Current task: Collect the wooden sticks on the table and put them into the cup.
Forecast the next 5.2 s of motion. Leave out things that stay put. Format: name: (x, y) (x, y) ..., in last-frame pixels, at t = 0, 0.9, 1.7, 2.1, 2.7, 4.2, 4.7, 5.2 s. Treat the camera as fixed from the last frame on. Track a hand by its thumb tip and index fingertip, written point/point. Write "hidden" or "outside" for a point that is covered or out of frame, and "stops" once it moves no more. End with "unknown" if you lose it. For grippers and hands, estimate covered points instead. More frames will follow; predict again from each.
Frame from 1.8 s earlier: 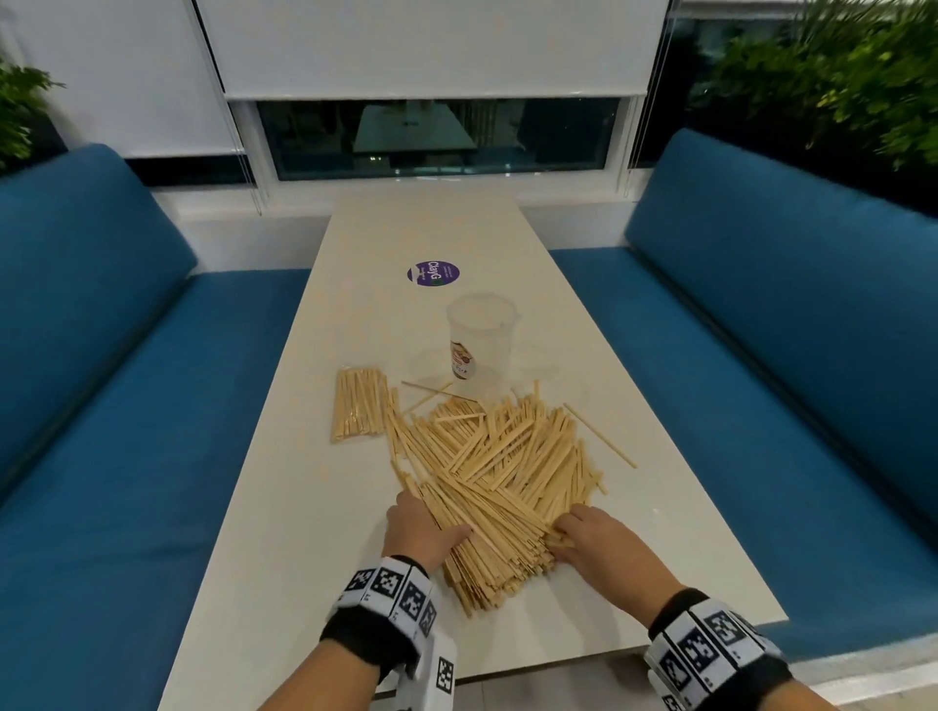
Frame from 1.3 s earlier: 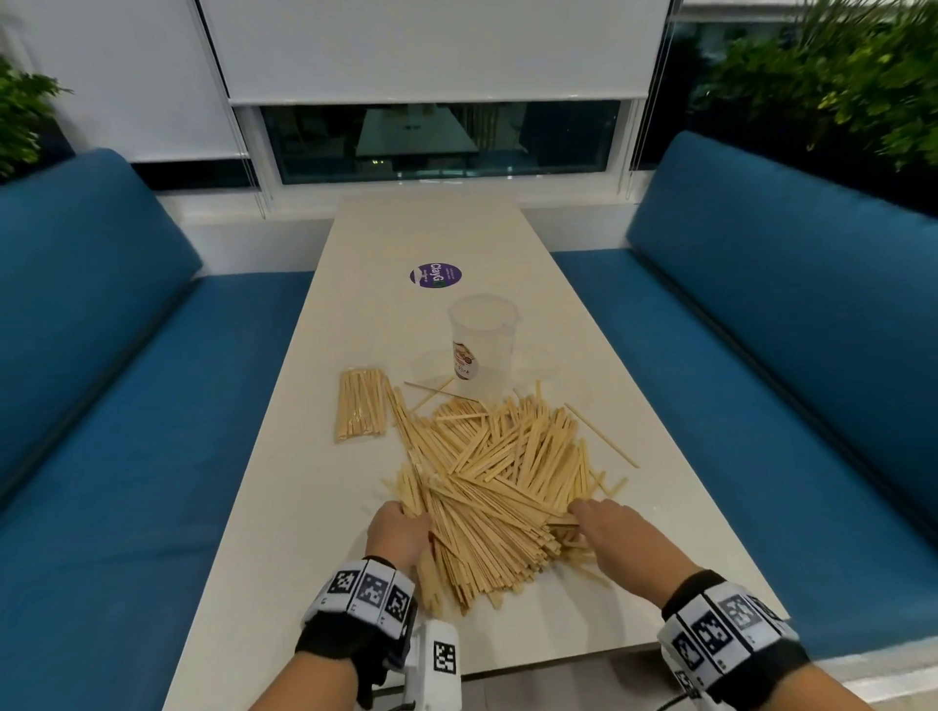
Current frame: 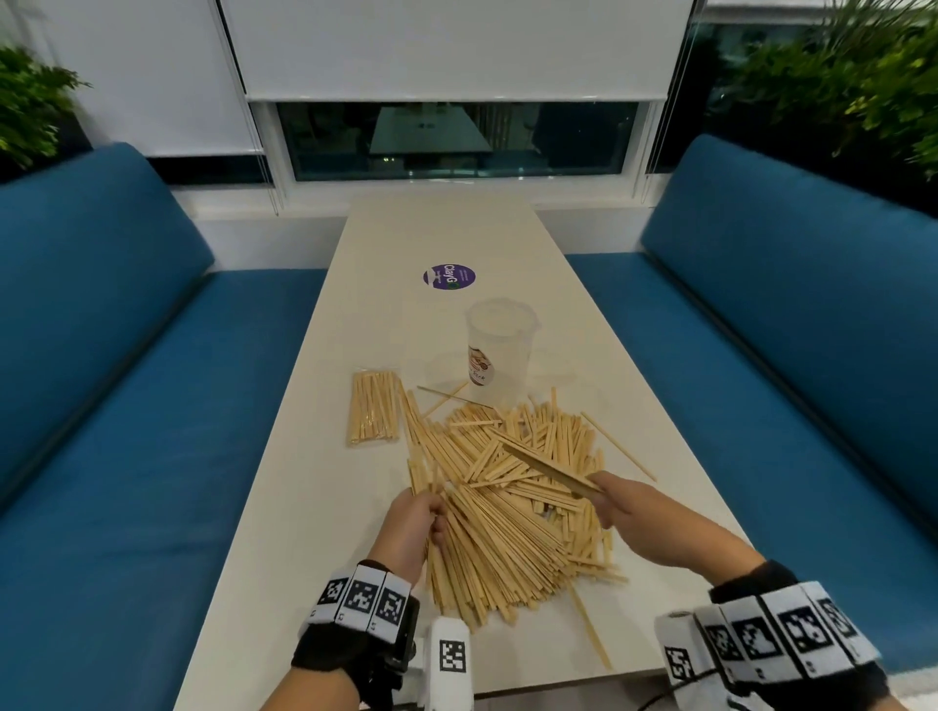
bundle of wooden sticks: (427, 510) (431, 474) (424, 470) (420, 504) (464, 506) (477, 480) (462, 476) (480, 422)
left hand: (436, 500)/(445, 497) (432, 449)/(443, 461) (445, 455)/(448, 457) (432, 478)/(445, 511) (490, 482)/(477, 503) (493, 455)/(474, 482) (471, 453)/(477, 470) (508, 431)/(499, 417)
right hand: (587, 489)/(591, 514) (463, 503)/(462, 522) (525, 524)/(534, 529) (579, 606)/(591, 603) (582, 505)/(589, 517) (497, 507)/(502, 540) (494, 497)/(483, 522) (508, 462)/(467, 476)

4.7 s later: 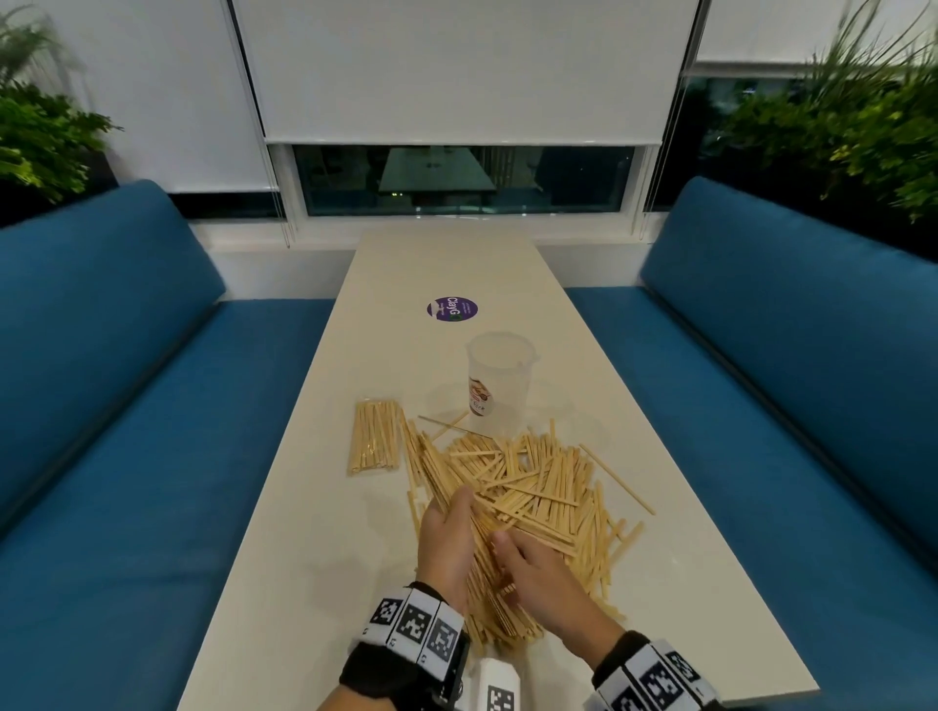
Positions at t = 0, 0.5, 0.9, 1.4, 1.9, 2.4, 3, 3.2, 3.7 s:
bundle of wooden sticks: (460, 506) (478, 452) (475, 484) (472, 483) (456, 476) (473, 456) (497, 504) (501, 487) (531, 478)
left hand: (469, 483)/(475, 500) (504, 461)/(496, 447) (499, 484)/(500, 506) (497, 474)/(500, 486) (475, 454)/(472, 464) (508, 456)/(498, 443) (532, 498)/(531, 506) (532, 488)/(530, 479) (504, 478)/(530, 503)
right hand: (491, 527)/(480, 553) (505, 492)/(465, 505) (502, 480)/(488, 467) (503, 481)/(503, 480) (500, 483)/(496, 487) (506, 470)/(468, 510) (472, 470)/(457, 436) (474, 465)/(504, 396) (513, 423)/(538, 464)

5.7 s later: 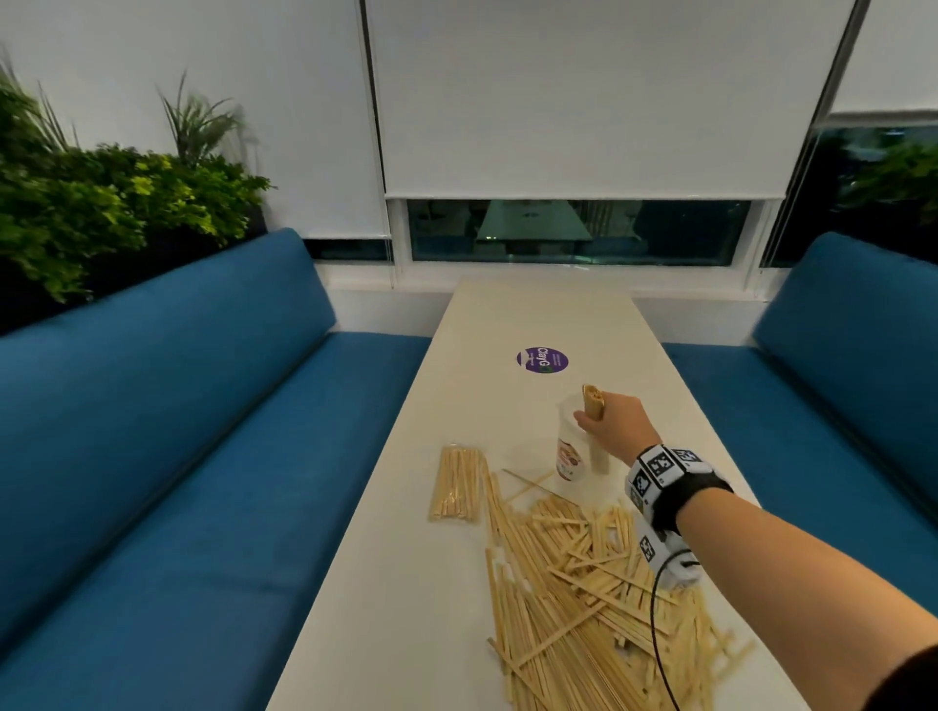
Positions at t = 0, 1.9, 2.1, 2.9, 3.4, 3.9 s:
bundle of wooden sticks: hidden hidden hidden (544, 629) (459, 679) (483, 681)

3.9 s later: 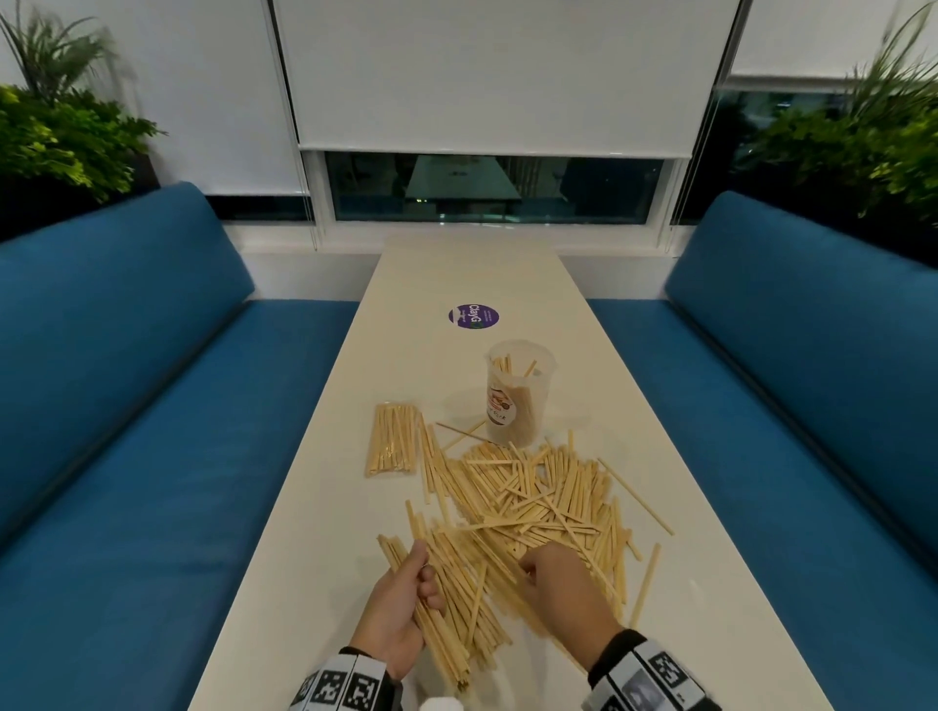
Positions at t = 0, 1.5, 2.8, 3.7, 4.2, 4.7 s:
bundle of wooden sticks: (424, 610) (476, 499) (547, 469) (535, 466) (484, 481) hidden
left hand: (422, 539)/(427, 562) (507, 490)/(507, 511) (481, 460)/(504, 473) (541, 507)/(534, 500) (490, 523)/(488, 533) unknown
right hand: (534, 575)/(530, 598) (507, 460)/(525, 417) (537, 403)/(529, 466) (508, 418)/(506, 462) (460, 442)/(477, 465) unknown

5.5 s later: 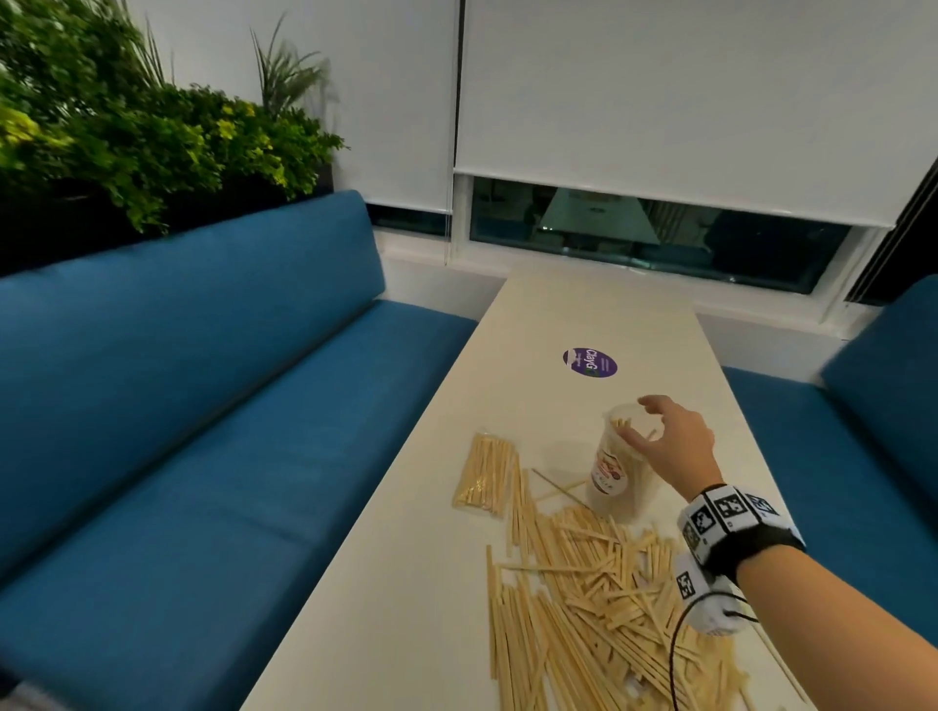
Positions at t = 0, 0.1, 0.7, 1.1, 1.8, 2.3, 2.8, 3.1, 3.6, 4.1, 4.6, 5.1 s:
bundle of wooden sticks: hidden hidden hidden hidden hidden hidden hidden (718, 542) (672, 524) (689, 523) (707, 527) (709, 547)

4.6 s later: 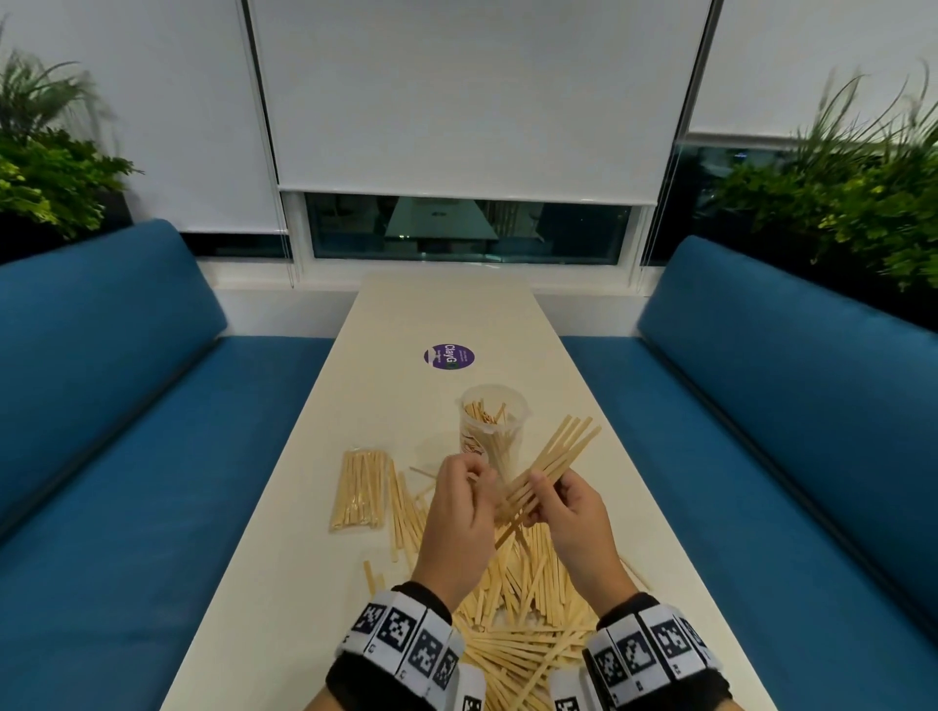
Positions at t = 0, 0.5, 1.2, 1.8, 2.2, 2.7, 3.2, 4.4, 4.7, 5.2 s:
bundle of wooden sticks: (539, 475) (549, 491) (462, 590) (435, 506) (361, 556) (344, 614) (449, 605) (379, 614) (391, 619) (376, 609)
handful of wooden sticks: hidden hidden hidden hidden (406, 704) (406, 704) (406, 704) (424, 646) (426, 638) (432, 586)
left hand: (490, 464)/(496, 471) (401, 459)/(412, 465) (432, 508)/(456, 530) (446, 486)/(441, 461) (364, 525)/(386, 544) (340, 568)/(362, 587) (506, 624)/(490, 581) (409, 630)/(404, 645) (420, 650)/(431, 666) (420, 588)/(419, 618)
right hand: (532, 470)/(523, 483) (555, 477)/(543, 490) (453, 543)/(453, 540) (475, 539)/(438, 571) (475, 688)/(511, 612) (495, 647)/(499, 647) (464, 574)/(457, 580) (411, 692)/(449, 640) (445, 649)/(440, 630) (452, 597)/(449, 621)

